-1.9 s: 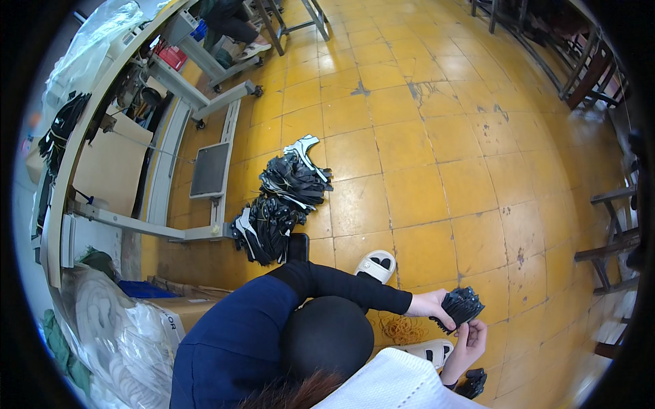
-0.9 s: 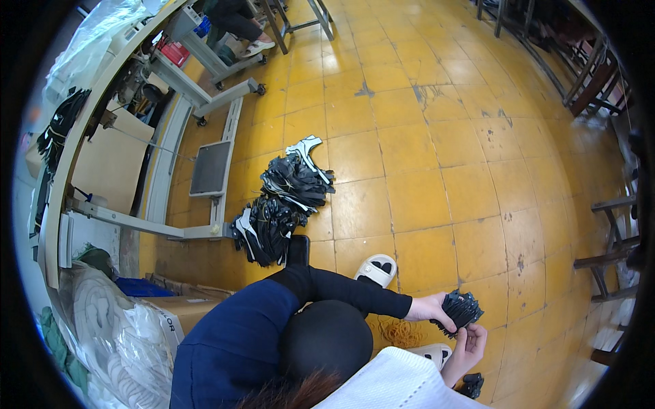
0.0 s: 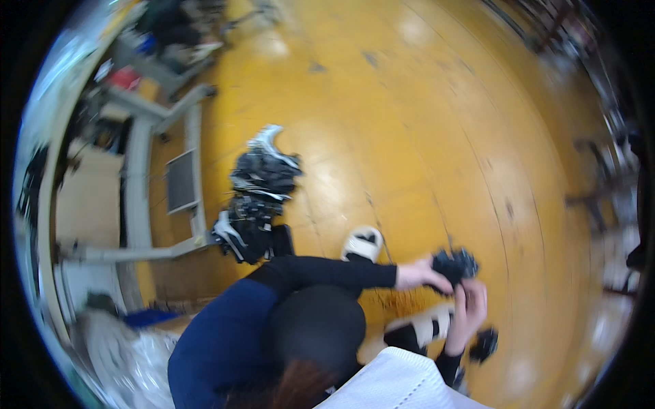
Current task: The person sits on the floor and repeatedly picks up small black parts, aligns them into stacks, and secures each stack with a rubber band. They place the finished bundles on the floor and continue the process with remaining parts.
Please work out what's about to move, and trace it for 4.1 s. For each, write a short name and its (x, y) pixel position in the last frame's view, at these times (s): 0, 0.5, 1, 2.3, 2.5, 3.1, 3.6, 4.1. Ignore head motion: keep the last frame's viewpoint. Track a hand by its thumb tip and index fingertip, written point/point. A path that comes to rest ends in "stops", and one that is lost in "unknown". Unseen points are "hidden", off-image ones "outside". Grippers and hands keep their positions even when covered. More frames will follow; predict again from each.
stack of small black parts: (454, 268) (433, 269) (432, 265) stops
left hand: (446, 290)/(455, 273) (431, 289)/(444, 273) (430, 287)/(442, 271) (432, 290)/(441, 272) (428, 289)/(439, 272) stops
right hand: (457, 290)/(461, 286) (443, 291)/(453, 286) (450, 288)/(457, 283) (445, 285)/(454, 280) (445, 286)/(450, 282) (457, 287)/(459, 284) (444, 286)/(457, 276) (448, 285)/(458, 274)

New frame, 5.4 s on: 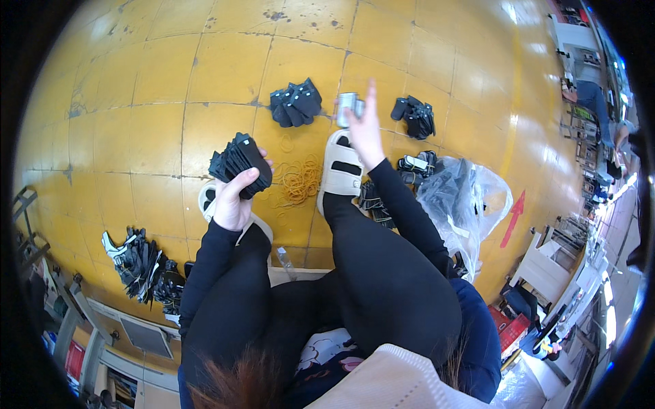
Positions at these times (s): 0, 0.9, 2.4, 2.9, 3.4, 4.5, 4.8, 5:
stack of small black parts: (242, 164) (256, 160) (247, 164) stops
black part with white back: hidden hidden hidden (277, 150) (356, 103) hidden hidden hidden
left hand: (252, 172)/(252, 146) (278, 174)/(271, 150) (268, 176)/(263, 154) (265, 175)/(258, 149) (263, 174)/(262, 145) (275, 176)/(267, 154) stops
right hand: (349, 110)/(366, 83) (288, 164)/(291, 146) (270, 167)/(275, 154) (280, 147)/(275, 134) (363, 113)/(357, 91) (279, 165)/(278, 150) (274, 166)/(275, 150) (281, 155)/(285, 146)

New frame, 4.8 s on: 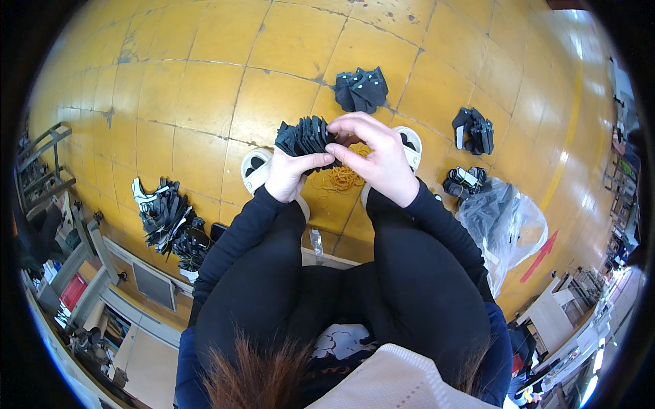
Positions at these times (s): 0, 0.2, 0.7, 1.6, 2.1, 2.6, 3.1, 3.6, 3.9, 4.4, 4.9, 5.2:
black part with white back: hidden (335, 131) (363, 93) hidden hidden hidden hidden hidden hidden hidden hidden hidden
few black parts with white backs: hidden hidden hidden (327, 149) (337, 147) (339, 154) (349, 143) (349, 143) (347, 141) (350, 141) (339, 143) (356, 135)
left hand: (329, 159)/(323, 133) (328, 154)/(323, 130) (312, 139)/(315, 120) (302, 150)/(322, 132) (320, 162)/(330, 134) (317, 160)/(328, 135) (328, 158)/(326, 133) (327, 157)/(324, 129) (323, 156)/(321, 129) (312, 152)/(314, 131) (308, 148)/(312, 126) (311, 138)/(320, 117)
right hand: (333, 148)/(337, 132) (342, 138)/(348, 130) (368, 95)/(373, 93) (342, 158)/(346, 152) (344, 155)/(333, 132) (339, 162)/(329, 139) (332, 152)/(346, 143) (336, 148)/(340, 136) (334, 149)/(339, 137) (347, 140)/(346, 134) (329, 156)/(330, 138) (356, 134)/(361, 99)

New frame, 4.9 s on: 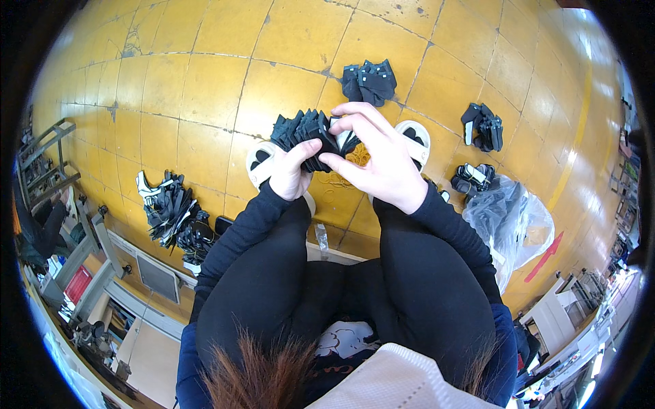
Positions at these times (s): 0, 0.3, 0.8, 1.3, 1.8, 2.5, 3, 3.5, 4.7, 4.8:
stack of small black parts: (304, 135) (310, 131) (308, 129) (319, 133) (315, 131) (313, 132) (308, 124) (310, 126) (306, 134) (306, 133)
few black parts with white backs: (347, 138) (365, 130) (494, 126) hidden hidden hidden hidden hidden hidden hidden
black part with white back: hidden hidden hidden hidden (344, 129) (351, 129) (362, 94) hidden hidden hidden
left hand: (314, 143)/(319, 120) (318, 132)/(327, 110) (308, 125)/(322, 111) (332, 149)/(337, 126) (330, 148)/(330, 120) (331, 149)/(328, 120) (316, 128)/(320, 111) (325, 133)/(324, 113) (322, 152)/(323, 129) (321, 152)/(320, 129)
right hand: (336, 151)/(338, 132) (364, 128)/(370, 92) (492, 124)/(500, 117) (434, 119)/(430, 111) (349, 136)/(354, 124) (356, 132)/(355, 110) (367, 94)/(366, 72) (351, 116)/(352, 105) (341, 139)/(340, 126) (341, 141)/(338, 127)

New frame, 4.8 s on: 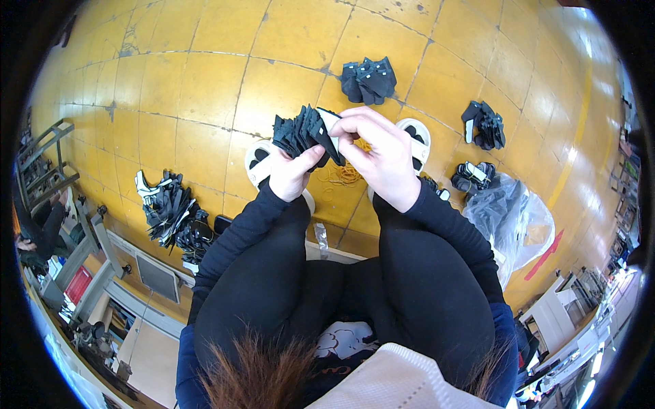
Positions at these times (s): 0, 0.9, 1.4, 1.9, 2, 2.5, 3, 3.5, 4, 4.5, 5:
stack of small black parts: (304, 132) (301, 132) (300, 130) (305, 132) (305, 133) (305, 133) (307, 135) (307, 132) (313, 132) (324, 132) (330, 133)
few black parts with white backs: (331, 126) (336, 123) (330, 123) (338, 128) (337, 126) (342, 125) (349, 124) (343, 120) (420, 114) (477, 115) hidden
left hand: (319, 151)/(318, 127) (322, 149)/(320, 130) (321, 144)/(319, 124) (329, 148)/(324, 120) (329, 149)/(324, 122) (330, 152)/(327, 124) (327, 150)/(325, 114) (328, 152)/(327, 122) (323, 142)/(331, 115) (330, 136)/(340, 118) (342, 145)/(348, 117)
right hand: (340, 139)/(337, 126) (340, 142)/(344, 131) (334, 140)/(332, 125) (343, 131)/(340, 117) (337, 135)/(336, 121) (336, 140)/(338, 124) (346, 134)/(342, 120) (337, 134)/(339, 119) (425, 111)/(429, 104) (476, 124)/(478, 107) (420, 118)/(421, 103)

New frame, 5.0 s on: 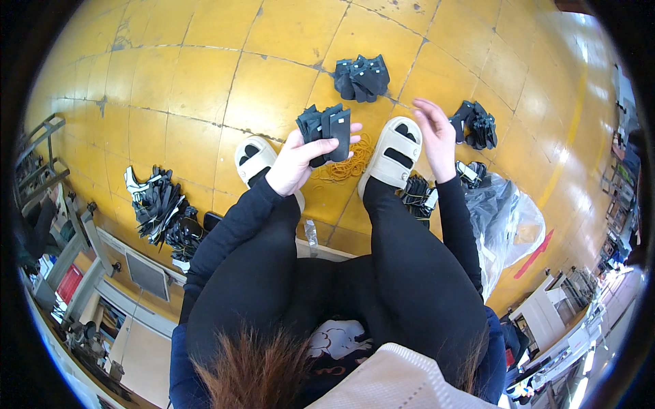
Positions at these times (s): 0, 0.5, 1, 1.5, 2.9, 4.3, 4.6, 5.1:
stack of small black parts: (324, 130) (307, 127) (303, 119) (303, 123) (296, 123) (287, 121) (291, 117) (308, 115)
few black parts with white backs: hidden hidden hidden hidden (343, 110) (350, 110) (327, 120) (364, 77)
left hand: (336, 143)/(343, 114) (316, 120)/(323, 111) (314, 116)/(318, 97) (326, 133)/(320, 100) (320, 129)/(325, 111) (312, 126)/(311, 121) (313, 116)/(315, 111) (294, 106)/(323, 97)
right hand: (415, 118)/(416, 102) (368, 81)/(371, 73) (327, 124)/(326, 114) (332, 126)/(333, 116) (340, 119)/(338, 86) (348, 122)/(345, 103) (328, 128)/(324, 101) (349, 101)/(359, 71)

